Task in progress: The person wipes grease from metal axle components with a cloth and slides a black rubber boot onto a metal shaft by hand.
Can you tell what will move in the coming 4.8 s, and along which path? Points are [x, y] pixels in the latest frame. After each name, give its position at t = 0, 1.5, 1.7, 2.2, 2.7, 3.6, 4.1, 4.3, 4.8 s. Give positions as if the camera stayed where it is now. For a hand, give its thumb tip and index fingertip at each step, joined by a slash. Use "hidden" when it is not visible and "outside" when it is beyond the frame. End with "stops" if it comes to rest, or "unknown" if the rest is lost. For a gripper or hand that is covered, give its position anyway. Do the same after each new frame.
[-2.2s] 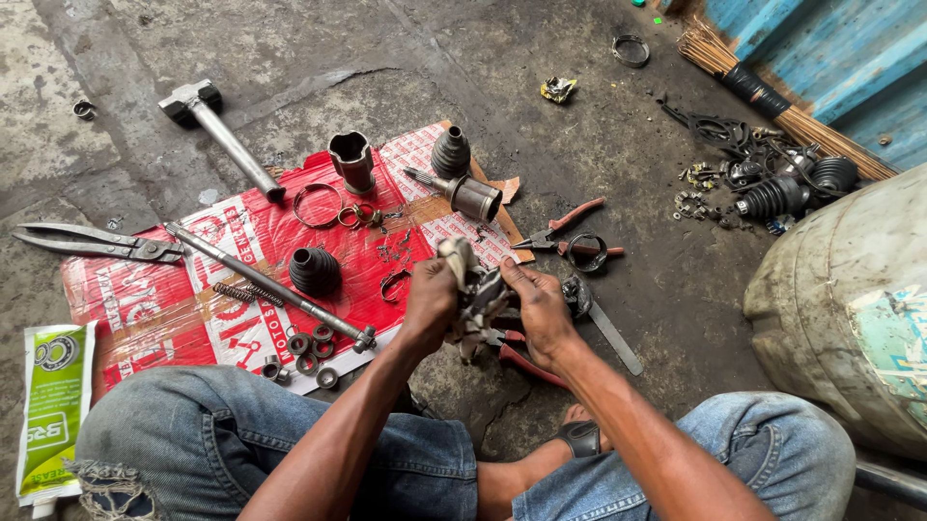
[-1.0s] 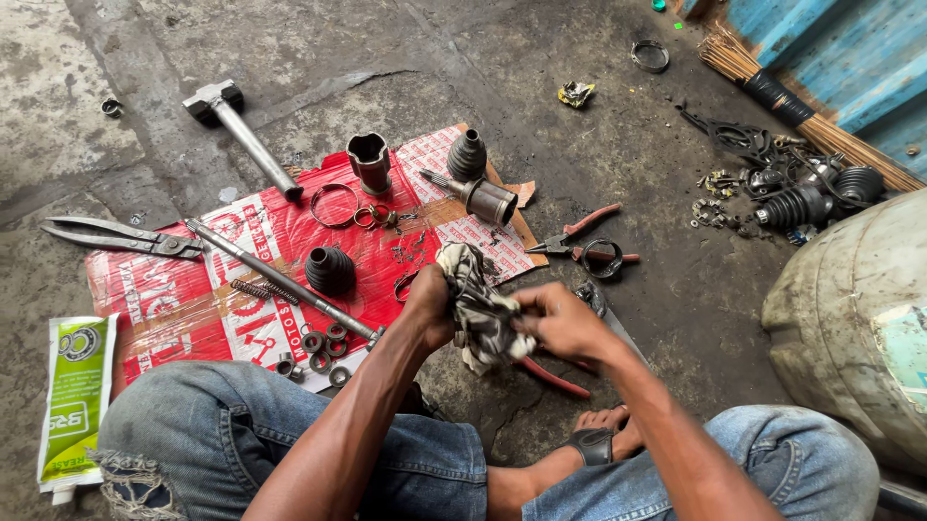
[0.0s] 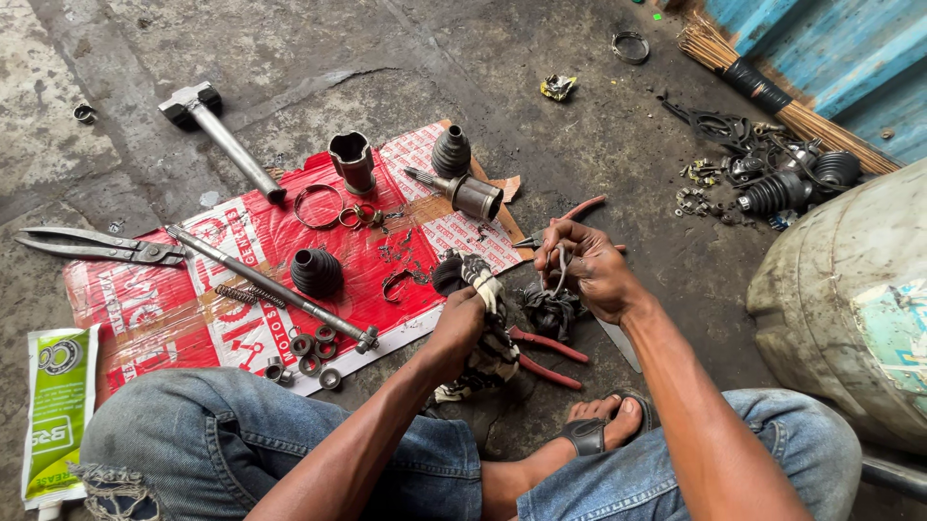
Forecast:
black-and-white striped cloth: [482, 326] [451, 279] [456, 295] [482, 290] [481, 295] [487, 277] [499, 271] [488, 267] [482, 280]
dark round metal ring: hidden [593, 245] [595, 242] [524, 288] [483, 273] [493, 271] [499, 270] hidden hidden
left hand: [495, 286]/[504, 301] [441, 260]/[478, 262] [444, 257]/[477, 262] [491, 285]/[519, 281] [461, 267]/[489, 267] [488, 287]/[489, 269] [495, 282]/[496, 269] [491, 276]/[485, 265] [465, 243]/[482, 260]
right hand: [550, 251]/[553, 251] [577, 256]/[628, 241] [579, 255]/[614, 246] [519, 321]/[522, 274] [493, 328]/[491, 306] [522, 276]/[505, 283] [525, 267]/[517, 278] [503, 289]/[511, 273] [504, 304]/[505, 295]

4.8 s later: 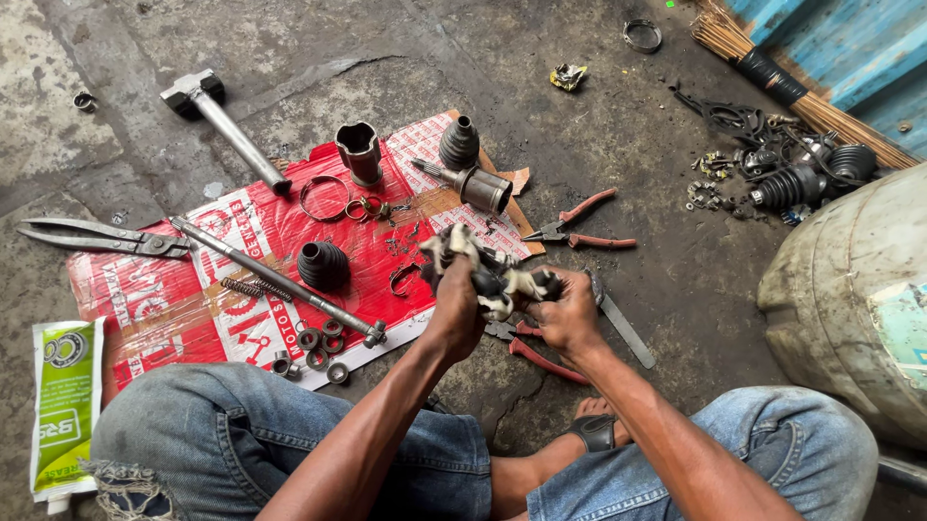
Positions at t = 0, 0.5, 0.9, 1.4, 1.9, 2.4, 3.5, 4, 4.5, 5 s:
black-and-white striped cloth: [490, 275] [490, 261] [494, 267] [490, 267] [497, 258] [550, 227] [545, 266] [503, 283] [532, 283] [525, 275]
dark round metal ring: hidden hidden [482, 289] [476, 297] [479, 287] [482, 277] [504, 307] [476, 286] [480, 286] [454, 257]
left hand: [472, 237]/[490, 254] [462, 249]/[491, 242] [473, 257]/[499, 254] [462, 248]/[489, 257] [490, 259]/[509, 265] [455, 242]/[502, 259] [503, 274]/[529, 287] [466, 255]/[487, 266] [471, 258]/[493, 256] [421, 231]/[440, 243]
right hand: [512, 299]/[513, 290] [513, 285]/[507, 269] [507, 296]/[515, 284] [503, 300]/[499, 307] [501, 297]/[504, 280] [577, 229]/[557, 262] [534, 253]/[551, 245] [498, 292]/[506, 287] [528, 284]/[536, 271] [568, 253]/[554, 263]

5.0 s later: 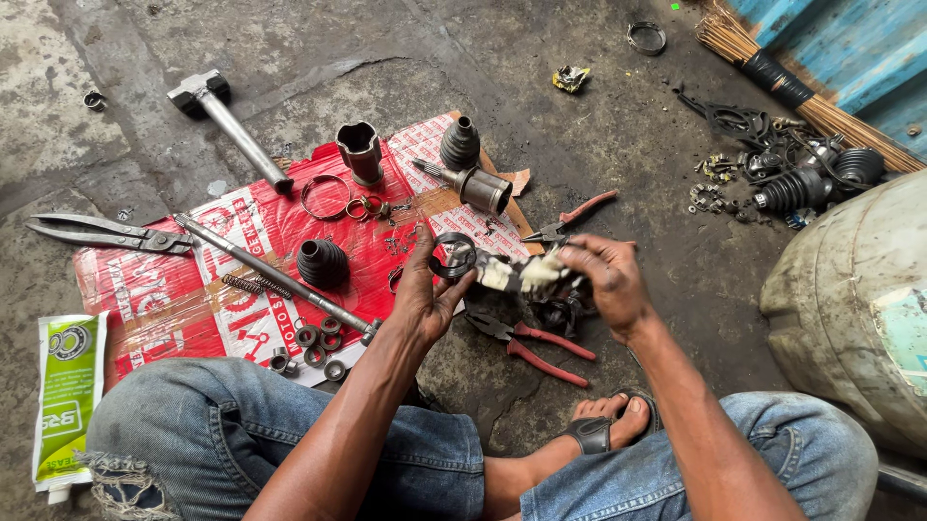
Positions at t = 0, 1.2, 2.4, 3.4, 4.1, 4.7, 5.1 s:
black-and-white striped cloth: [521, 275] [492, 358] [492, 358] [492, 358] [492, 358] [492, 358] [480, 351]
dark round metal ring: [453, 256] [473, 281] [475, 278] [476, 289] [442, 248] [460, 278] [456, 278]
thin lobed silver retainer ring: hidden hidden hidden [507, 393] [577, 295] hidden hidden
left hand: [420, 230]/[440, 242] [450, 243]/[487, 267] [473, 256]/[482, 273] [488, 298]/[481, 255] [437, 255]/[426, 216] [430, 266]/[460, 243] [446, 253]/[458, 246]
right hand: [566, 254]/[552, 264] [537, 291]/[513, 272] [499, 346]/[475, 294] [538, 352]/[487, 314] [561, 309]/[564, 279] [543, 324]/[573, 291] [489, 342]/[484, 320]

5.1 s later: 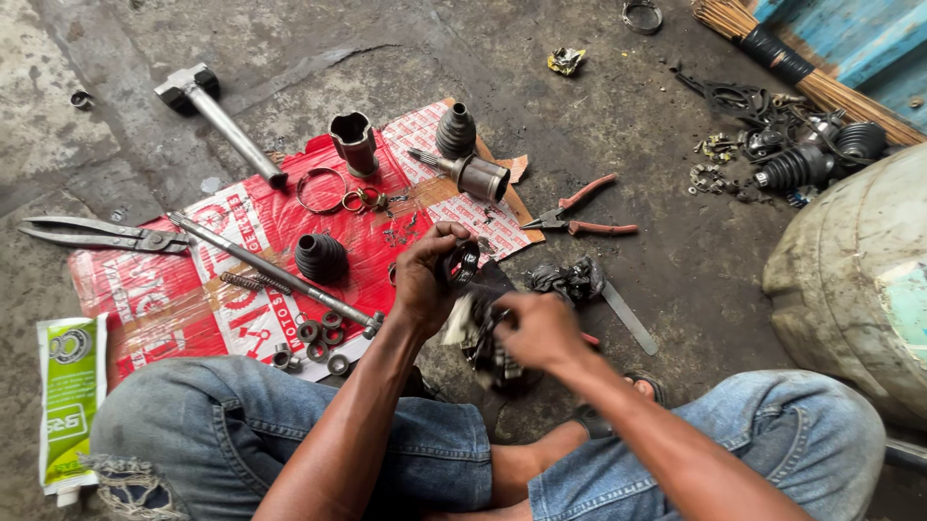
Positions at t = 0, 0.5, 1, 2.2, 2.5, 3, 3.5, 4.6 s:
black-and-white striped cloth: [487, 333] [489, 323] [486, 334] [492, 338] [498, 325] [478, 337] [498, 295] [502, 285]
dark round metal ring: [459, 263] [479, 280] [484, 290] [474, 273] [485, 281] [480, 297] [480, 268] [452, 272]
left hand: [449, 238]/[460, 231] [471, 256]/[482, 263] [482, 263]/[488, 272] [469, 232]/[491, 241] [492, 249]/[501, 253] [495, 268]/[497, 262] [463, 252]/[491, 239] [443, 246]/[462, 240]
right hand: [494, 327]/[489, 305] [497, 318]/[483, 292] [492, 315]/[483, 310] [498, 296]/[484, 280] [488, 307]/[477, 309] [510, 325]/[502, 321] [499, 325]/[490, 295] [537, 293]/[513, 264]

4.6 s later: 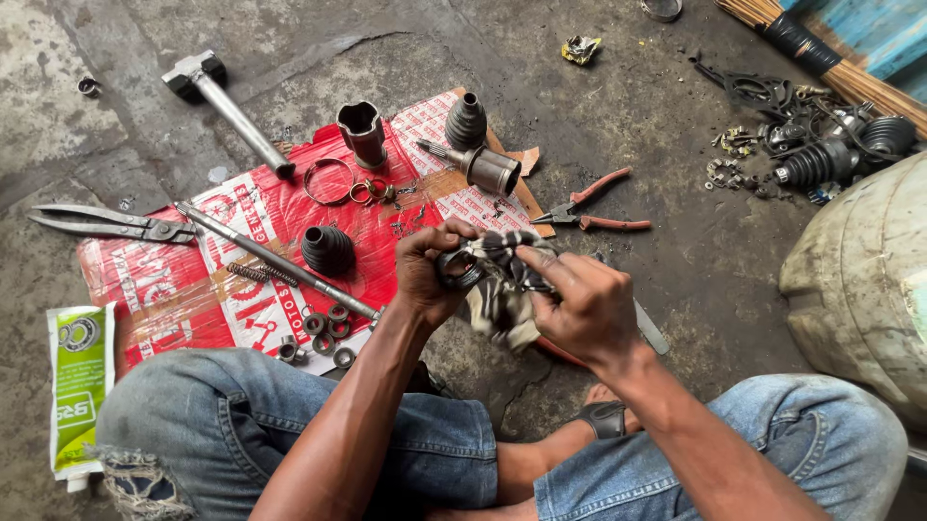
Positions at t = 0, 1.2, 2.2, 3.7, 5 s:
black-and-white striped cloth: [505, 287] [512, 288] [477, 342] [496, 327] [480, 330]
dark round metal ring: [458, 268] [471, 264] [480, 296] [487, 276] [484, 283]
left hand: [449, 242]/[468, 236] [479, 225]/[485, 218] [493, 266]/[488, 250] [492, 246]/[503, 236] [495, 255]/[492, 238]
right hand: [544, 291]/[520, 261] [547, 272]/[519, 249] [499, 320]/[492, 310] [493, 304]/[490, 301] [497, 318]/[483, 297]

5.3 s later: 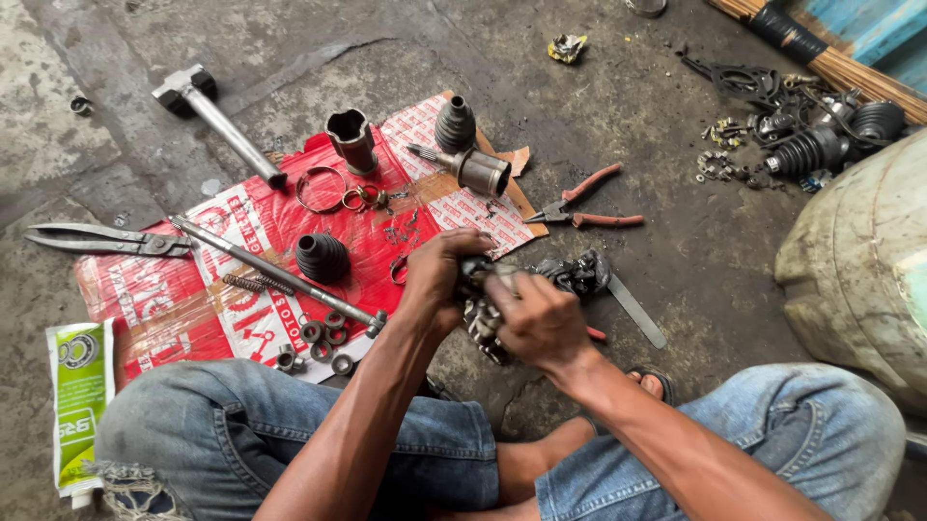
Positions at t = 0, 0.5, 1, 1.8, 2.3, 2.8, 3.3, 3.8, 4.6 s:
black-and-white striped cloth: [488, 311] [493, 310] [495, 318] [498, 364] stops
dark round metal ring: [475, 272] [477, 280] [491, 280] [459, 269] [499, 297] [499, 293] [496, 288] [495, 286] [503, 281]
left hand: [477, 246]/[473, 235] [485, 244]/[489, 227] [496, 266]/[502, 239] [441, 232]/[477, 237] [486, 248]/[524, 267] [487, 241]/[517, 266] [479, 237]/[509, 265] [473, 241]/[508, 270] [473, 237]/[502, 273]
right hand: [510, 303]/[489, 277] [515, 310]/[493, 279] [502, 301]/[505, 309] [541, 381]/[511, 337] [533, 282]/[519, 248] [515, 275]/[512, 255] [518, 276]/[521, 254] [497, 279]/[503, 258] [520, 283]/[522, 269]

